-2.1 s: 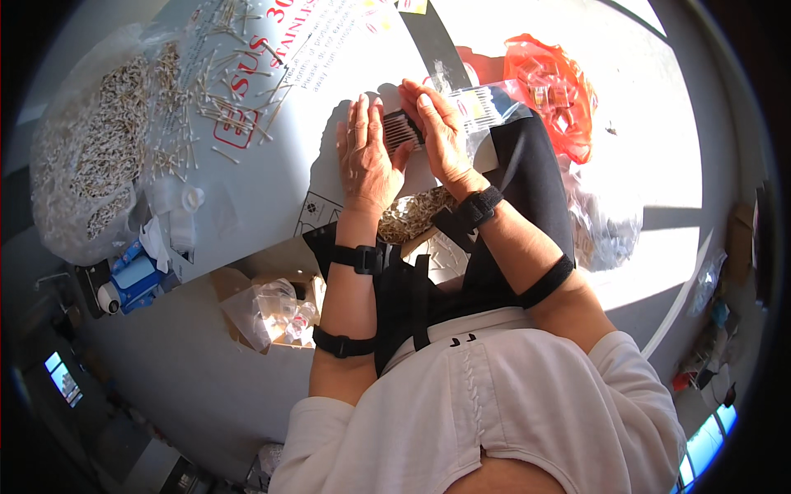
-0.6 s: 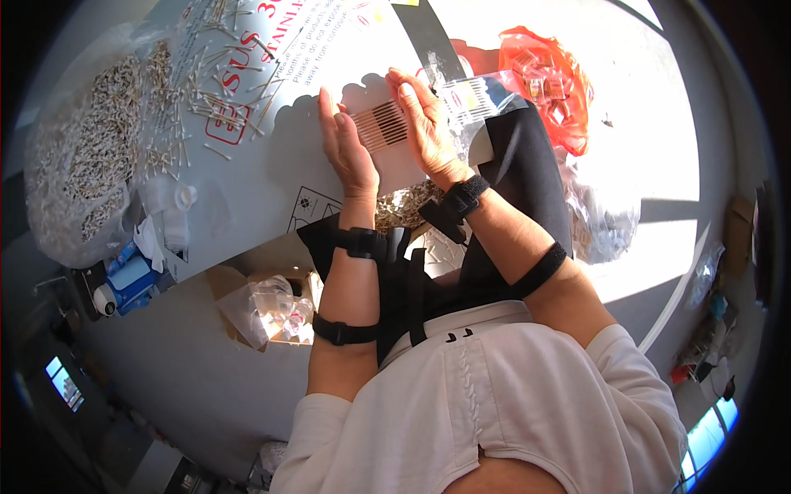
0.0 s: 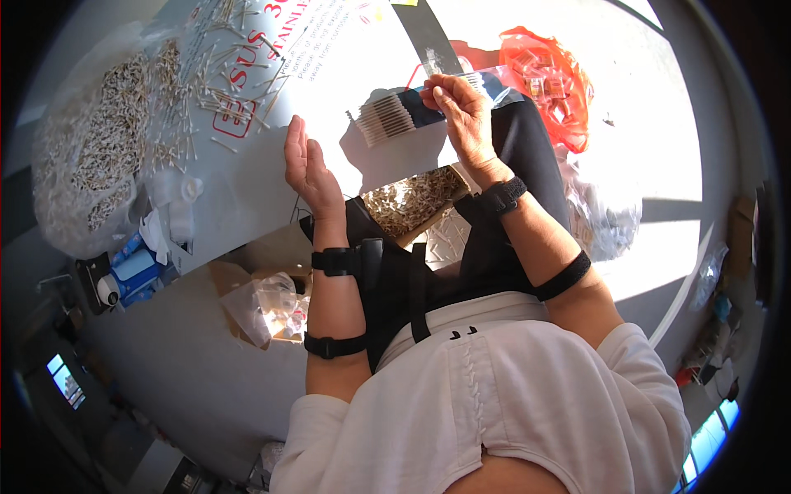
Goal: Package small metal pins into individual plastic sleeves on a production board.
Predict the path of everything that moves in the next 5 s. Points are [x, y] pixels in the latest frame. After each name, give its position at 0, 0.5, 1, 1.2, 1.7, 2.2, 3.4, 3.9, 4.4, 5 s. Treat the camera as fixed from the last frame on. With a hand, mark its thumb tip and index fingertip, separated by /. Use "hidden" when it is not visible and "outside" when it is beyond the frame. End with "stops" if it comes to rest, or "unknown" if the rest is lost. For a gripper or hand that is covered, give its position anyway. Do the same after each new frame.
row of cotton swabs: [384, 119] [392, 116] [392, 117] [393, 116] [393, 117] [393, 118] [391, 117] [411, 108] [435, 105] [443, 105]
left hand: [308, 140]/[290, 117] [414, 149]/[375, 103] stops
right hand: [435, 86]/[426, 78] [416, 123]/[414, 121] [414, 125]/[411, 120] [415, 124]/[411, 115] [413, 122]/[406, 107] [411, 121]/[404, 104] [410, 135]/[401, 98] [446, 116]/[459, 69] unknown

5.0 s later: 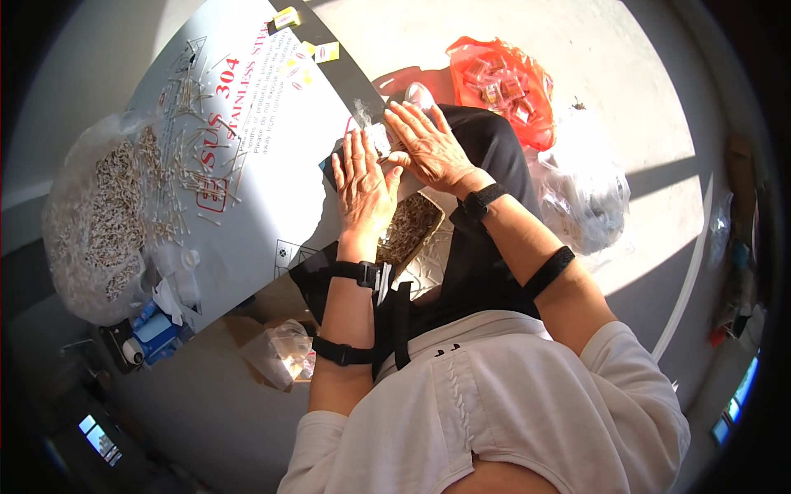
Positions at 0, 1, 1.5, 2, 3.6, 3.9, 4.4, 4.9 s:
row of cotton swabs: [386, 146] [397, 140] [396, 138] [394, 135] [405, 131] stops
left hand: [398, 166]/[365, 129] [359, 130]/[344, 112] [352, 133]/[342, 112] [351, 143]/[331, 120] [417, 151]/[378, 114] [406, 150]/[389, 109] [409, 153]/[375, 114] [410, 153]/[369, 119]
right hand: [387, 159]/[390, 113] [402, 107]/[392, 109] [403, 107]/[392, 113] [414, 103]/[406, 126] [410, 103]/[410, 110] stops

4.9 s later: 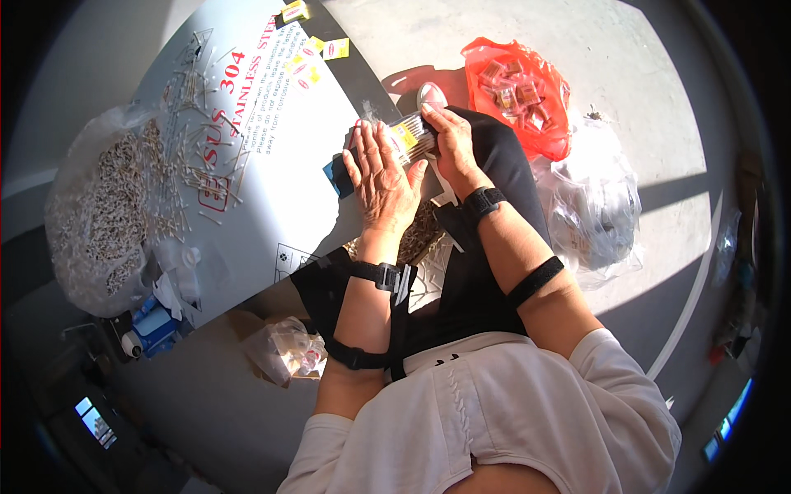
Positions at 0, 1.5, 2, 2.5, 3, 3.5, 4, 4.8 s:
left hand: [419, 159]/[378, 122] [293, 189]/[287, 189] [272, 173]/[267, 171] [284, 189]/[281, 192] [275, 181]/[272, 179] [351, 238]/[349, 241] [278, 176]/[265, 169] [257, 160]/[253, 154]
right hand: [421, 108]/[420, 114] [340, 184]/[334, 175] [347, 179]/[345, 176] [343, 180]/[344, 177] [343, 179]/[343, 178] [343, 169]/[342, 166] [342, 176]/[340, 172] [342, 177]/[340, 175]

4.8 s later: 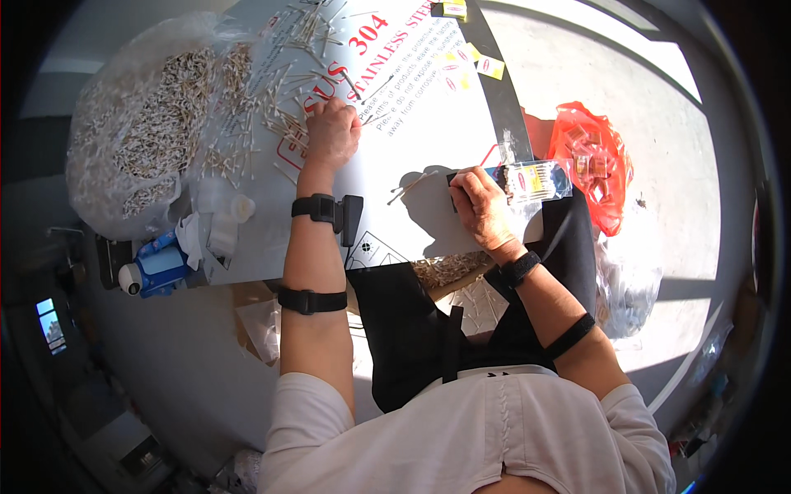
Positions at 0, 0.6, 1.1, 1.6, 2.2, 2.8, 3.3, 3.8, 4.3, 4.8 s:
bunch of cotton swabs: [409, 186] [409, 186] [409, 186] [409, 186] [409, 186] [409, 186] [409, 186] [409, 186] [409, 186] [437, 183]
left hand: [358, 133]/[356, 125] [369, 97]/[364, 92] [364, 98]/[345, 105] [330, 103]/[321, 110] [367, 100]/[363, 101] [311, 138]/[295, 150] [346, 152]/[339, 156] [399, 155]/[398, 155] [391, 125]/[388, 123] [416, 173]/[416, 164]

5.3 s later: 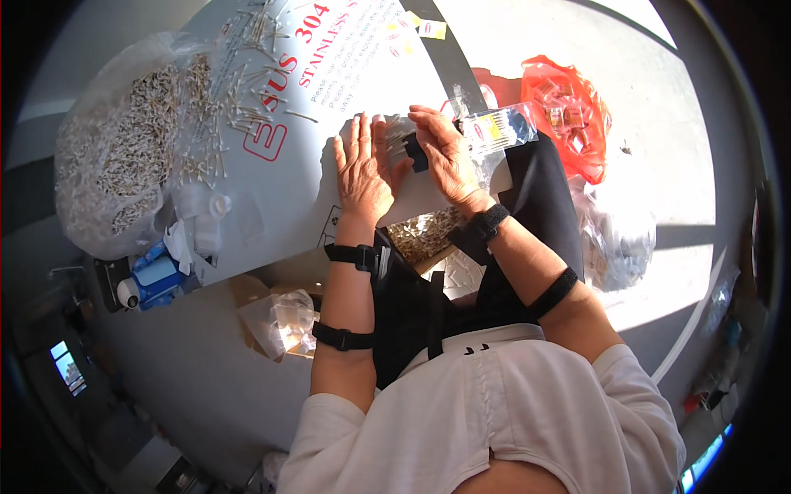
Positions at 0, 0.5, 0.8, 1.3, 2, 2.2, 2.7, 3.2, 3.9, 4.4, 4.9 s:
bunch of cotton swabs: [395, 140] [394, 144] [395, 148] [395, 149] [402, 152] stops
left hand: [410, 161]/[378, 116] [370, 136]/[350, 114] [372, 146]/[364, 129] [376, 137]/[376, 132] [381, 140]/[379, 134] [387, 144]/[385, 137] [377, 135]/[375, 129] [367, 127]/[367, 118] [383, 132]/[371, 112] [364, 139]/[356, 118] [349, 148]/[339, 126]
right hand: [421, 133]/[409, 118] [402, 120]/[395, 103] [414, 140]/[408, 121] [412, 150]/[414, 146] [426, 155]/[425, 147] [426, 167]/[425, 159] [430, 168]/[429, 160] [437, 156]/[437, 150] [436, 136]/[429, 122] [417, 125]/[410, 106] [426, 120]/[417, 103]

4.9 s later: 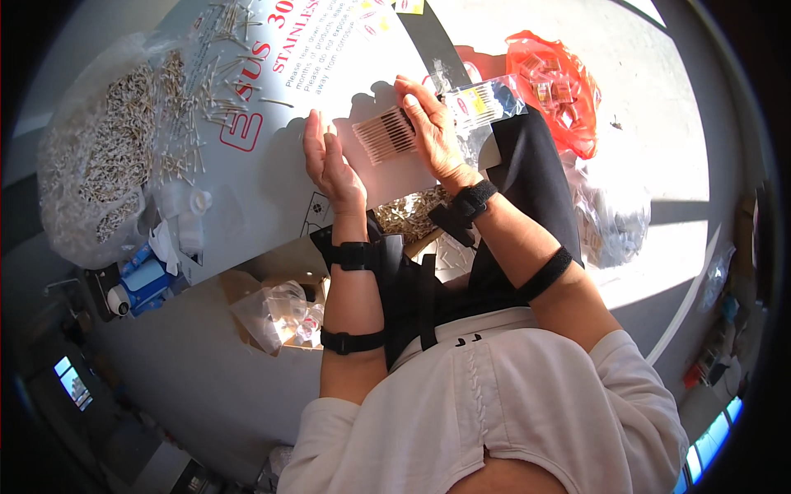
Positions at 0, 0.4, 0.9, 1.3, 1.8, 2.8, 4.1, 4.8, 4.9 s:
left hand: [325, 132]/[315, 110] [346, 153]/[351, 140] [352, 146]/[353, 140] [355, 140]/[352, 141] [359, 143]/[358, 137] [348, 146]/[349, 139] [303, 98]/[299, 102] [341, 129]/[321, 106] [341, 121]/[328, 99]
right hand: [404, 97]/[395, 81] [400, 135]/[395, 124] [398, 144]/[394, 137] [397, 144]/[391, 134] [397, 144]/[389, 134] [397, 137]/[392, 129] [426, 132]/[417, 122] [409, 111]/[404, 84] [402, 105]/[397, 81]

